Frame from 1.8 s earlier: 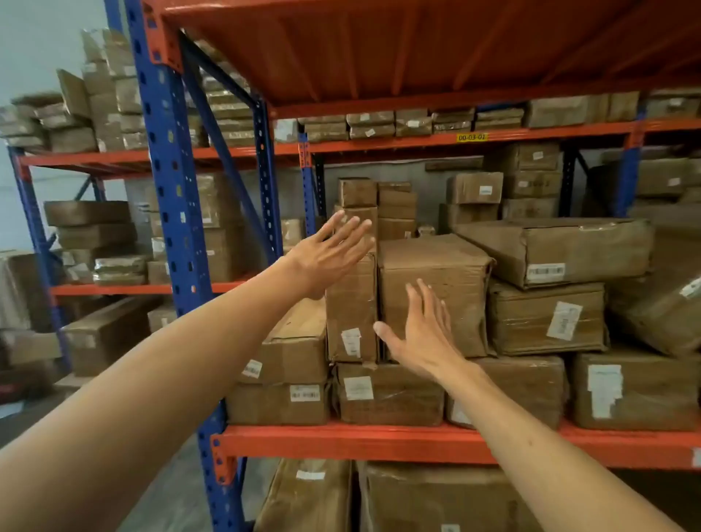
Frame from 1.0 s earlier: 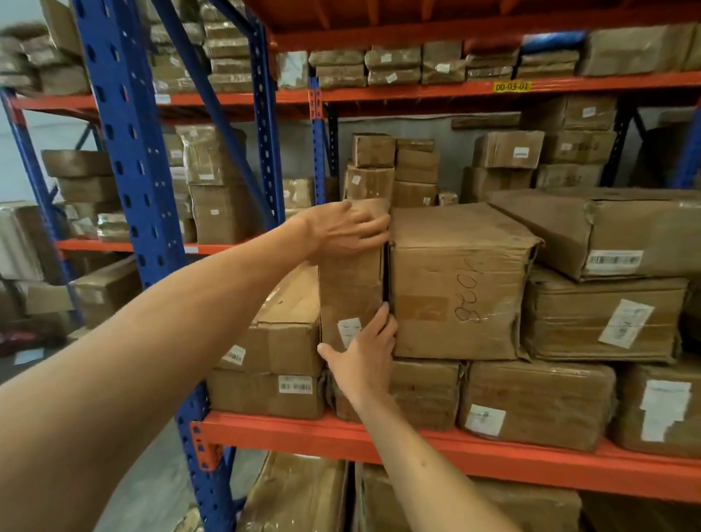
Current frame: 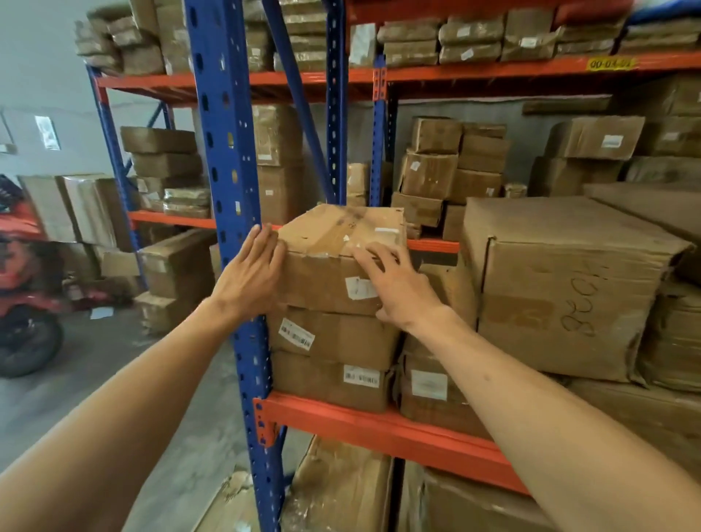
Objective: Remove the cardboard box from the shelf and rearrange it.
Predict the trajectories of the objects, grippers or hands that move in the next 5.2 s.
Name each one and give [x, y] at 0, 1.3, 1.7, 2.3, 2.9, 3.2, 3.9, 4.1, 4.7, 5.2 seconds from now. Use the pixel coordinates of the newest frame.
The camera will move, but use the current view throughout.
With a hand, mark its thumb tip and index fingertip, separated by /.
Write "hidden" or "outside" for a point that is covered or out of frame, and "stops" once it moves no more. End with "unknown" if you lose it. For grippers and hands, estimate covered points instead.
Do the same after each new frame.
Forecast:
flat cardboard box with torn white label: [337, 263] [322, 256] stops
cardboard box marked 4028: [564, 291] [565, 293] [566, 294] [628, 365] [607, 320] [600, 264] [522, 305] [527, 300] [508, 284] [570, 287]
left hand: [290, 302]/[273, 239] [588, 298]/[535, 200] [554, 289]/[511, 226] [593, 335]/[520, 243] [520, 229]/[473, 249] [447, 252]/[444, 258] [449, 264]/[431, 200] [447, 306]/[477, 222] [426, 294]/[459, 217] [537, 291]/[546, 179]
right hand: [382, 310]/[356, 247] [645, 329]/[678, 329] [596, 313]/[626, 304] outside [692, 342]/[648, 339] [696, 229]/outside [553, 237]/[546, 242] [555, 232]/[561, 245] [533, 232]/[529, 233] outside/[683, 258]

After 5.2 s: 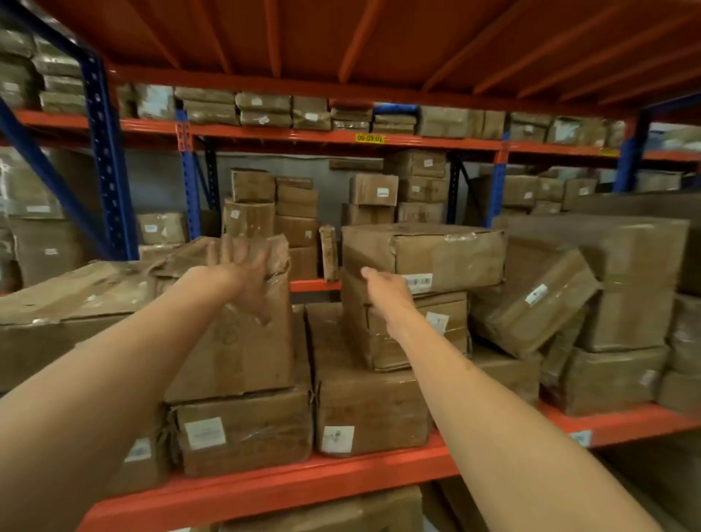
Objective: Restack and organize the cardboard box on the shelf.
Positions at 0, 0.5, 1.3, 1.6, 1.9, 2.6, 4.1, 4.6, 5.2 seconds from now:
flat cardboard box with barcode label: [429, 256] [432, 259] [428, 231] [447, 235] [436, 233] [390, 221] [235, 229] [200, 222] [200, 222]
taped cardboard box with slanted label: [416, 331] [416, 331] [416, 331] [416, 331] [416, 331] [416, 331] [416, 331] [416, 331] [416, 316]
left hand: [269, 321]/[263, 231] [407, 312]/[424, 221] [430, 305]/[412, 232] [483, 306]/[421, 254] [425, 248]/[411, 144] [362, 222]/[423, 168] [184, 274]/[186, 184] [376, 273]/[359, 235] [364, 290]/[353, 305]
right hand: [363, 268]/[363, 278] [504, 245]/[499, 274] [475, 181]/[511, 196] [439, 183]/[475, 160] [427, 228]/[496, 180] [410, 286]/[442, 196] [276, 261]/[249, 183] [473, 274]/[493, 296] [460, 280]/[444, 312]

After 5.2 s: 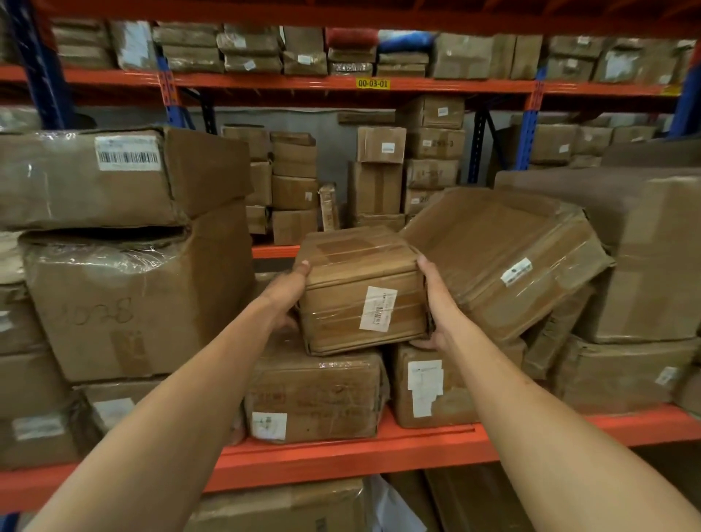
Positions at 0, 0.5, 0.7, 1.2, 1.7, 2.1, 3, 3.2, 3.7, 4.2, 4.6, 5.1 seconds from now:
flat cardboard box with barcode label: [115, 178] [115, 178] [115, 178] [115, 178] [115, 178] [115, 178] [111, 184] [117, 188] outside outside outside outside
taped cardboard box with slanted label: [361, 294] [281, 283] [283, 285] [272, 288] [282, 288] [284, 287] [245, 275] stops
left hand: [307, 261]/[302, 278] [232, 335]/[249, 336] [236, 320]/[228, 321] [251, 307]/[234, 297] [256, 299]/[238, 292] [245, 284]/[221, 271] outside [5, 128]/[15, 184] outside outside outside outside
right hand: [415, 252]/[407, 289] [279, 266]/[307, 216] [286, 273]/[308, 227] [283, 264]/[296, 229] [305, 267]/[315, 220] [309, 256]/[337, 216] [117, 97]/[204, 134] [126, 123]/[154, 163] [9, 133]/[9, 151] outside outside outside

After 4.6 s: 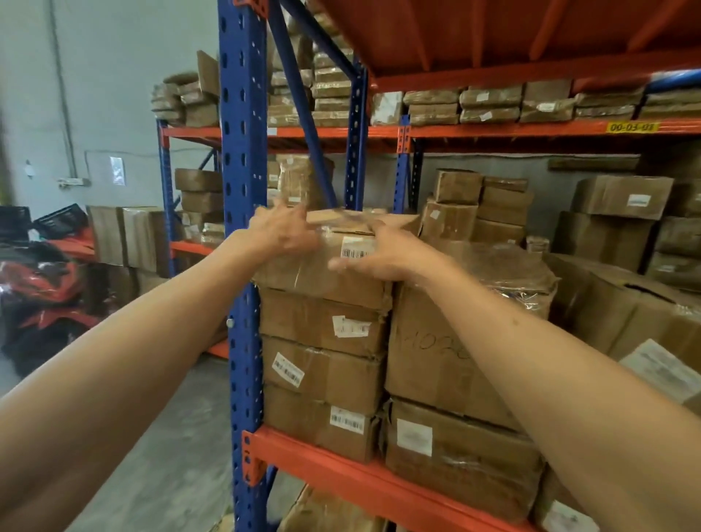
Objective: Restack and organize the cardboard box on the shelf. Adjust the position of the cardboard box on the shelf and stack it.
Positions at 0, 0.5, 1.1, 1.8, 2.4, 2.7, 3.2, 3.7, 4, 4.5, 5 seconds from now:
flat cardboard box with barcode label: [326, 261] [334, 254] [445, 230] stops
taped cardboard box with slanted label: [635, 335] [635, 335] [635, 335] [650, 371] [671, 377] [662, 373] [660, 359] stops
left hand: [310, 233]/[301, 207] [307, 265]/[320, 219] [671, 317]/[661, 236] [609, 331]/[585, 283] [624, 323]/[614, 279] [637, 333]/[633, 266] outside outside outside outside outside
right hand: [332, 260]/[364, 222] [357, 274]/[371, 220] outside [653, 335]/[681, 284] outside outside outside outside outside outside outside

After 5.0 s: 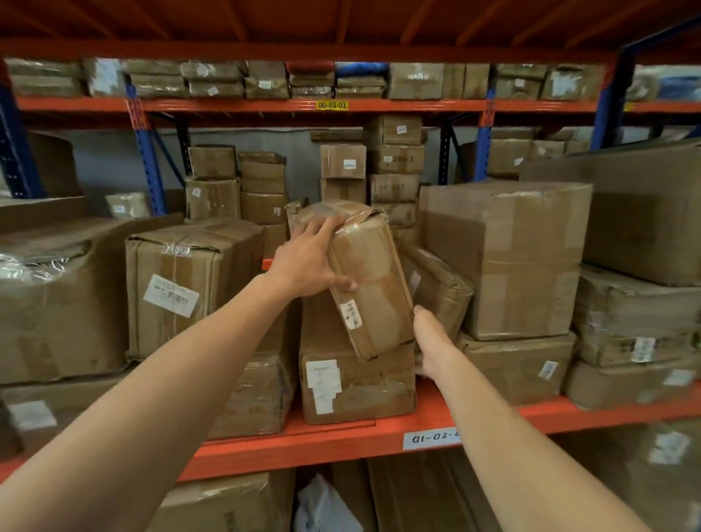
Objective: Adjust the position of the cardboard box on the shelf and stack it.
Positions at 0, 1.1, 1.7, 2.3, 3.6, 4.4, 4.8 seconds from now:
cardboard box with small barcode sticker: [361, 280] [287, 307] [288, 303] [287, 327] stops
thin taped cardboard box: [436, 287] [436, 287] [436, 287] [430, 302] [408, 278] [282, 264] [280, 266]
left hand: [356, 285]/[341, 216] [253, 294]/[219, 304] [259, 315]/[243, 306] [386, 296]/[410, 262] [388, 257]/[421, 241] [248, 309]/[250, 263] [246, 308]/[251, 264]
right hand: [416, 307]/[414, 327] [321, 290]/[351, 299] [323, 285]/[352, 297] [445, 335]/[462, 346] [417, 313]/[433, 281] [309, 297]/[298, 261] [308, 297]/[298, 259]

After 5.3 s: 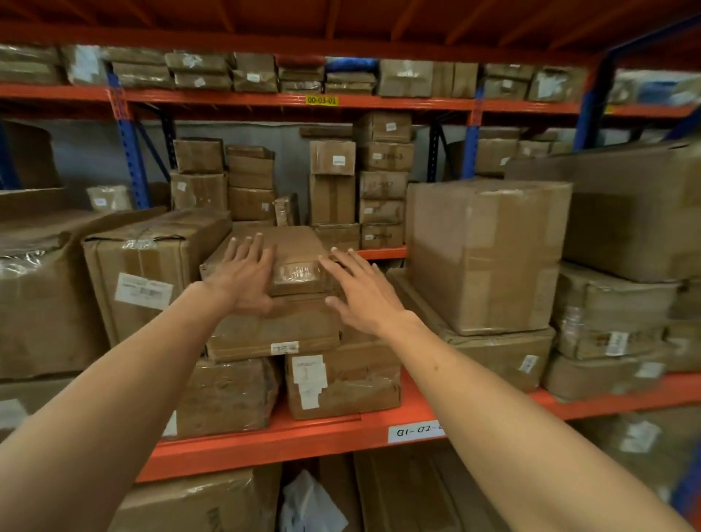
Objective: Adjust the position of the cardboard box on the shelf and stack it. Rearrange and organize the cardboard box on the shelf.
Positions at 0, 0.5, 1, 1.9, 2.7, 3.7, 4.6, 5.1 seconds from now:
tall cardboard box marked 3-03: [491, 255] [491, 255] [511, 256] [516, 259] [516, 261] [503, 261] [442, 181] [296, 162]
left hand: [286, 297]/[272, 238] [428, 333]/[411, 271] [516, 224]/[453, 181] [475, 180]/[474, 184] [466, 192]/[472, 205] [430, 263]/[451, 282] [386, 165]/[382, 194] [226, 154]/[260, 175]
right hand: [330, 296]/[322, 253] [502, 315]/[514, 285] [531, 315]/[549, 289] [554, 303]/[534, 307] [554, 325]/[546, 328] [561, 242]/[529, 247] [484, 203]/[453, 210] [358, 177]/[327, 194]

